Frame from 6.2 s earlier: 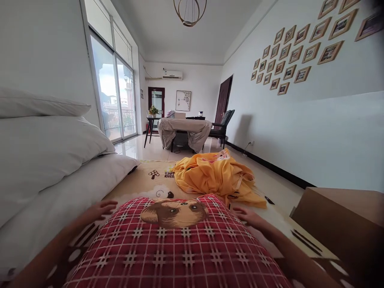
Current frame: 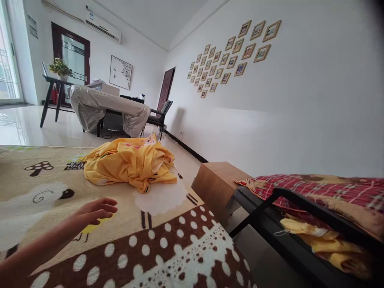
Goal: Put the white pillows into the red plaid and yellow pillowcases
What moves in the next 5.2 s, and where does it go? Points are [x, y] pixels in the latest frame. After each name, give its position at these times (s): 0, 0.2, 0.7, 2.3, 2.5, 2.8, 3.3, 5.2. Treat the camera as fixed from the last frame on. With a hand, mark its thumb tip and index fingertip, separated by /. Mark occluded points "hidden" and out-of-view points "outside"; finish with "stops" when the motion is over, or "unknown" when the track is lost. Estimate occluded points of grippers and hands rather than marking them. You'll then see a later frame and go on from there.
yellow printed pillowcase: [136, 158] [136, 158] [136, 158] [17, 164] [37, 236] [58, 237] [78, 239] outside
left hand: [111, 209]/[116, 205] [108, 218]/[114, 213] [60, 218]/[74, 212] outside/[13, 191] [17, 218]/[30, 209] [7, 214]/[24, 195] unknown

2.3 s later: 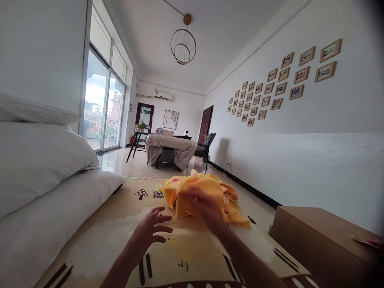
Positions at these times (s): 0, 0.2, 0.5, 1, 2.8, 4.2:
yellow printed pillowcase: [192, 196] [188, 248] [181, 256] [183, 265] [187, 250] [221, 254]
left hand: [161, 214]/[166, 211] [165, 230]/[166, 226] [156, 226]/[158, 214] unknown
right hand: [192, 202]/[184, 195] outside [196, 237]/[193, 225] [203, 236]/[202, 218] [222, 224]/[222, 231] [269, 209]/[263, 211]

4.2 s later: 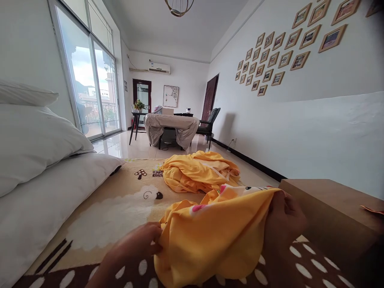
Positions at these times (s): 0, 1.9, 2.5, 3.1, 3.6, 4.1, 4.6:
yellow printed pillowcase: [213, 234] [171, 224] [176, 236] [182, 232] [181, 238] [176, 240] [177, 241]
right hand: [275, 188]/[267, 189] [211, 211]/[211, 214] [210, 220]/[205, 211] [233, 228]/[208, 193] [206, 214]/[204, 203] [210, 206]/[210, 216] [203, 217]/[200, 211]

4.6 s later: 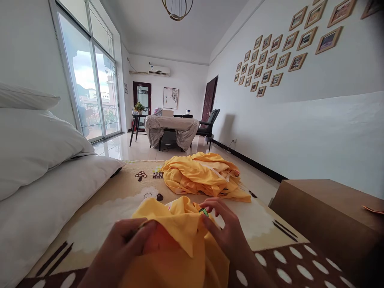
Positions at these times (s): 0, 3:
yellow printed pillowcase: [177, 242] [165, 240]
left hand: [156, 224]/[148, 247] [193, 263]/[195, 247]
right hand: [202, 217]/[200, 212] [198, 265]/[190, 252]

